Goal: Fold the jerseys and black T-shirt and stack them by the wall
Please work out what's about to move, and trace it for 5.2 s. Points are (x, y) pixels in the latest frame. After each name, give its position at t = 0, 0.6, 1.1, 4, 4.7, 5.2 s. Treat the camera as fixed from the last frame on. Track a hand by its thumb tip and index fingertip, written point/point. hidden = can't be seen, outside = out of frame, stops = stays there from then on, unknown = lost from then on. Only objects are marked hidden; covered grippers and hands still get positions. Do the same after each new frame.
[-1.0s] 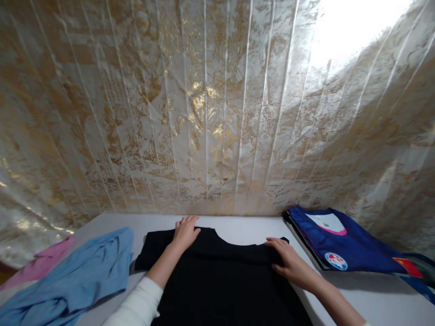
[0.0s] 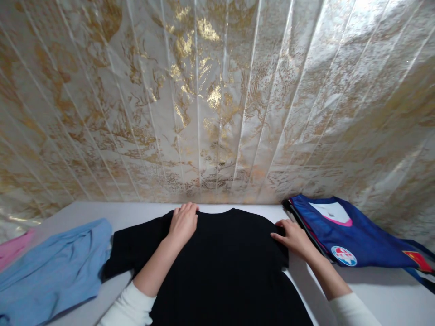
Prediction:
left hand: (195, 217)/(199, 214) (216, 229)/(216, 217) (227, 242)/(229, 226) outside (180, 309)/(174, 268) (194, 227)/(189, 215)
right hand: (272, 230)/(275, 227) (277, 220)/(277, 220) (240, 229)/(242, 216) unknown

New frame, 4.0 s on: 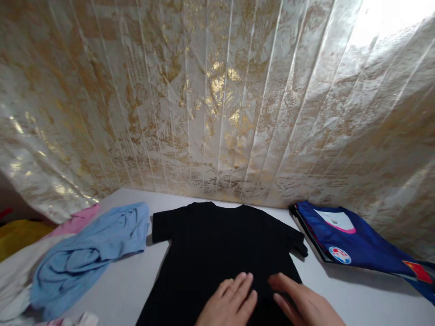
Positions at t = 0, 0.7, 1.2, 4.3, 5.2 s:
black T-shirt: (228, 263) (228, 263) (228, 263) (242, 259) (245, 257)
left hand: (249, 315)/(258, 290) (200, 268)/(196, 241) (210, 215)/(206, 206) (194, 252)/(200, 247) (213, 206)/(213, 201)

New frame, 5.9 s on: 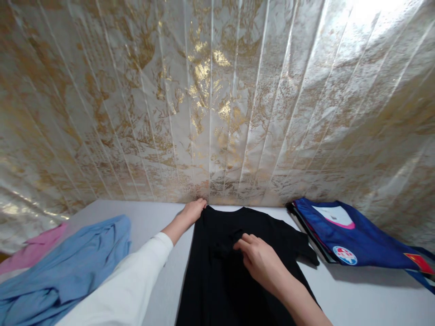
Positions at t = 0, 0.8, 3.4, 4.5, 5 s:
black T-shirt: (245, 272) (247, 277) outside outside outside
right hand: (246, 257)/(233, 252) (226, 260)/(217, 257) outside outside/(205, 323) outside

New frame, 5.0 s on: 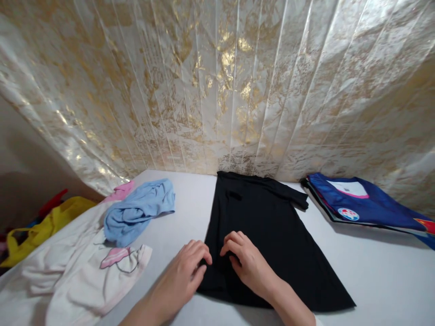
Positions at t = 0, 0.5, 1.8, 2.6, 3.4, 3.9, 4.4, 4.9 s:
left hand: (201, 267)/(210, 266) (197, 283)/(200, 283) (195, 279)/(208, 278) (194, 275)/(208, 275) (195, 279)/(204, 275) (193, 275)/(206, 273) (194, 279)/(207, 279) (192, 287)/(207, 287)
right hand: (239, 260)/(222, 259) (229, 299)/(216, 282) (237, 269)/(230, 270) (233, 275)/(228, 271) (225, 286)/(219, 273) (217, 293)/(209, 274) (220, 282)/(211, 278) (229, 267)/(219, 265)

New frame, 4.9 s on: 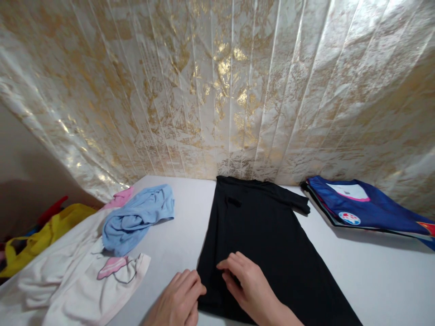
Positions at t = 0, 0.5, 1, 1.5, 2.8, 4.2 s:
left hand: (191, 298)/(206, 297) (192, 295)/(206, 296) (193, 295)/(207, 289) (187, 300)/(201, 292) (195, 263)/(205, 266) (184, 298)/(197, 297)
right hand: (228, 276)/(217, 274) (231, 274)/(217, 270) (223, 276)/(216, 280) (225, 273)/(215, 278) (233, 285)/(214, 289) (222, 308)/(219, 308)

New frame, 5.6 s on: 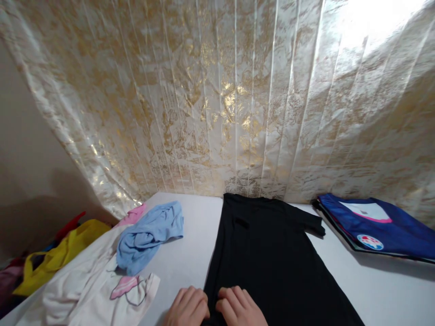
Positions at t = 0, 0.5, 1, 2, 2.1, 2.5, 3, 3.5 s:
black T-shirt: (275, 266) (276, 270) (276, 271) (280, 282) (280, 282) (281, 288) stops
right hand: (218, 310)/(220, 310) (217, 312)/(219, 319) (224, 318)/(221, 325) (234, 267)/(228, 255) (234, 274)/(226, 262) outside outside outside

